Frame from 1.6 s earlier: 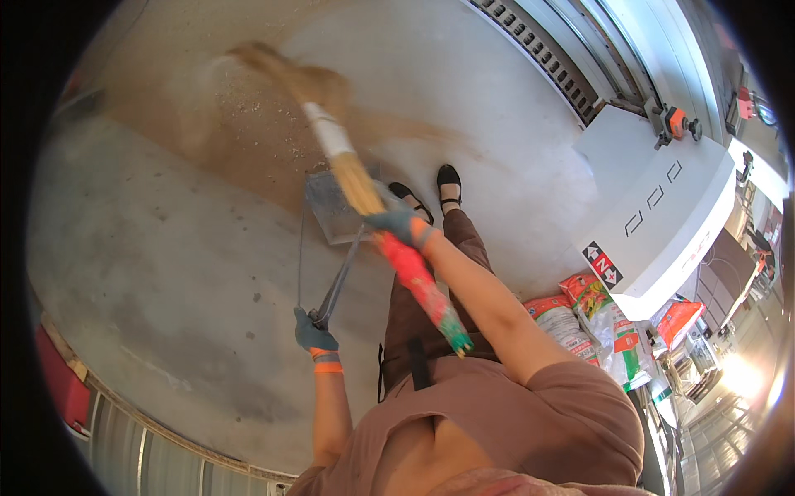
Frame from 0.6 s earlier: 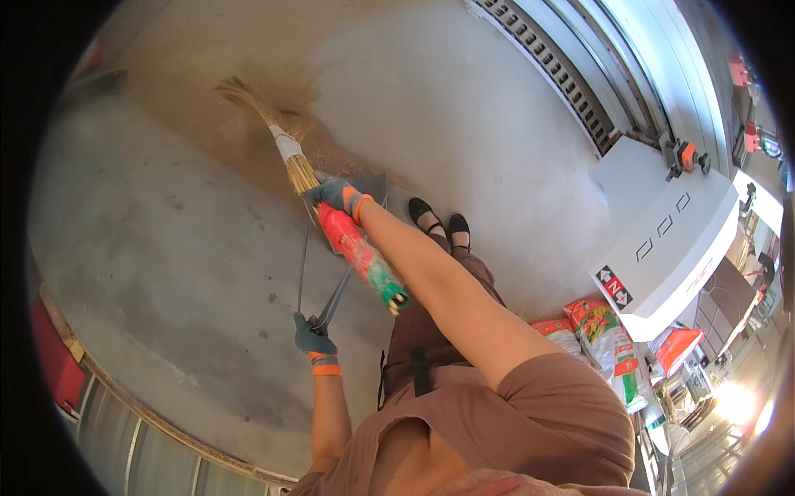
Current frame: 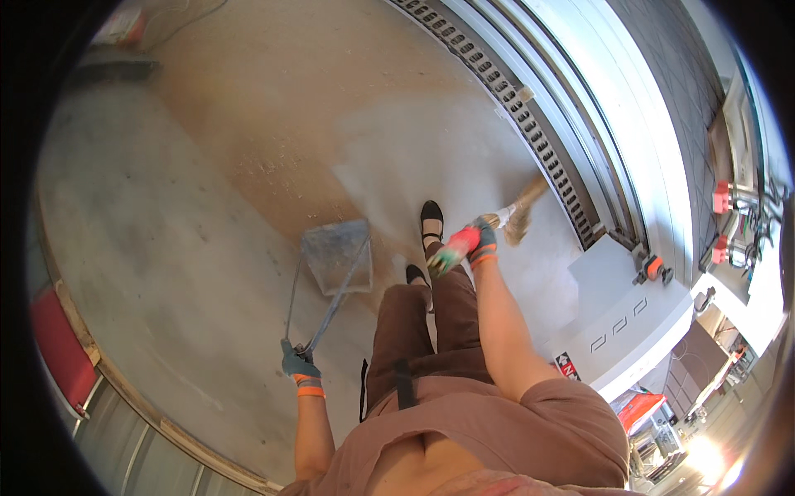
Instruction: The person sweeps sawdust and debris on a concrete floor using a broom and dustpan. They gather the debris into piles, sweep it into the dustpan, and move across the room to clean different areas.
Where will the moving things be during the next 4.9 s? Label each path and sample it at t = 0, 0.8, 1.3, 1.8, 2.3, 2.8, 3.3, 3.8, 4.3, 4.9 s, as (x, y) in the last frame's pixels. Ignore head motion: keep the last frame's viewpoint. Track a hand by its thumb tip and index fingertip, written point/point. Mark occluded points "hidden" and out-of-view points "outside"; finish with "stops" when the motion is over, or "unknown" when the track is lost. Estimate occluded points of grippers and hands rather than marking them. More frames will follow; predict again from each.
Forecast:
straw broom with red and green handle: (493, 221) (321, 67) (264, 69) (349, 3) (333, 28) (585, 336) (590, 101) hidden outside hidden
long-handled metal dustpan: (337, 263) (303, 209) (287, 200) (296, 193) (292, 176) (273, 135) (280, 139) (265, 224) (277, 192) (255, 78)
left hand: (280, 339)/(292, 341) (244, 294)/(256, 300) (239, 280)/(248, 286) (239, 272)/(248, 280) (214, 228)/(223, 244) (216, 160)/(228, 168) (203, 190)/(212, 192) (220, 266)/(236, 270) (206, 254)/(222, 256) (178, 168)/(185, 172)
right hand: (478, 216)/(477, 218) (302, 79)/(308, 81) (267, 97)/(284, 71) (337, 24)/(351, 19) (337, 74)/(362, 42) (527, 397)/(562, 370) (595, 182)/(587, 140) outside outside unknown

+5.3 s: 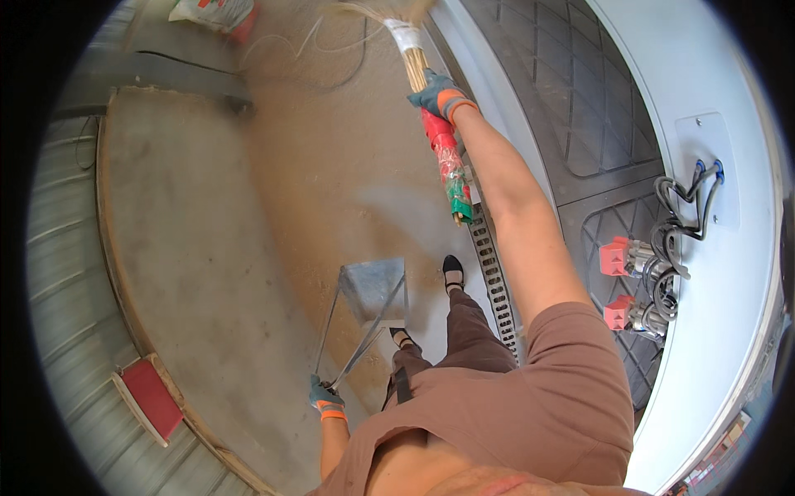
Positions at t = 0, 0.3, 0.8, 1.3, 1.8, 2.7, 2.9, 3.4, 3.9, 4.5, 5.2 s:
straw broom with red and green handle: (415, 64) (398, 123) (377, 274) (353, 368) (368, 395) (371, 408) (371, 411) (370, 388) (341, 309) (343, 353) (346, 378)
long-handled metal dustpan: (373, 298) (384, 321) (382, 335) (423, 369) (442, 369) (442, 376) stops
left hand: (310, 372)/(318, 381) (319, 380)/(324, 386) (353, 411)/(361, 413) (413, 421)/(419, 420) (450, 423)/(458, 420) (381, 404)/(380, 399) (384, 409)/(384, 400) (387, 370)/(389, 370) (369, 298)/(366, 297) (375, 344)/(363, 355) (372, 359)/(377, 360)
right hand: (416, 103)/(428, 79) (411, 165)/(415, 139) (404, 288)/(408, 291) (370, 370)/(375, 368) (380, 391)/(384, 385) (368, 411)/(370, 401) (374, 415)/(379, 405) (373, 396)/(378, 392) (357, 336)/(360, 329) (376, 378)/(378, 373) (344, 383)/(348, 382)

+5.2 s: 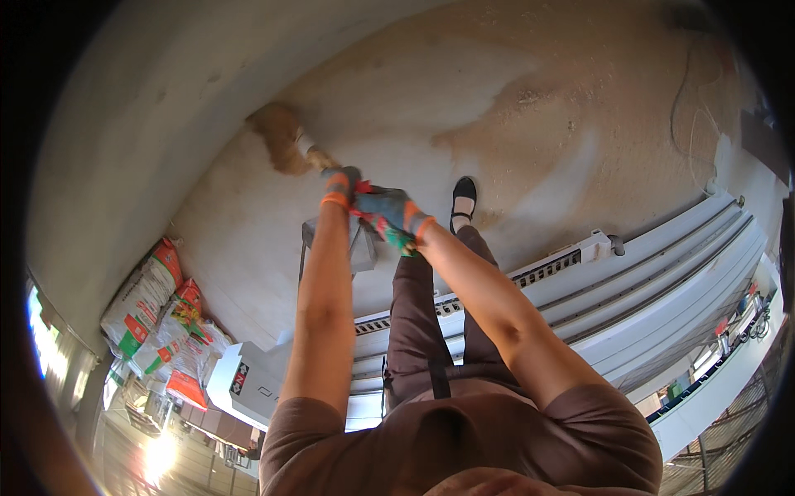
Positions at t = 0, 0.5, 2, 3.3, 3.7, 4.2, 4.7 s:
straw broom with red and green handle: (318, 159) (479, 98) (567, 180) (524, 276) (503, 245) (634, 84) (691, 104)
left hand: (356, 175)/(355, 181) (499, 141)/(483, 129) (564, 217)/(560, 214) (459, 300)/(457, 291) (460, 256)/(460, 249) (592, 68)/(588, 60) (660, 92)/(651, 85)
right hand: (357, 200)/(354, 199) (516, 182)/(506, 178) (575, 256)/(578, 243) (469, 353)/(466, 340) (489, 256)/(485, 247) (644, 67)/(635, 61) (690, 100)/(668, 98)

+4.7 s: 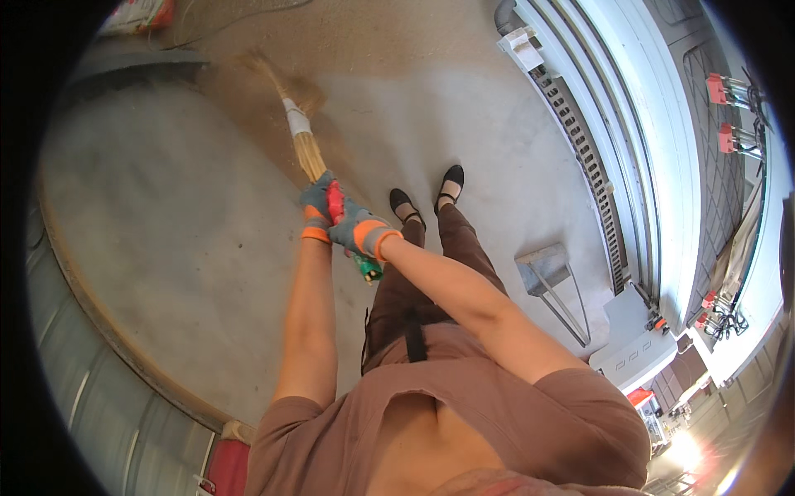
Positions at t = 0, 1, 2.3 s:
straw broom with red and green handle: (306, 146) (430, 51) (443, 30)
left hand: (329, 173)/(332, 180) (432, 73)/(427, 77) (443, 69)/(442, 73)
right hand: (333, 233)/(345, 218) (396, 73)/(395, 78) (395, 57)/(399, 61)

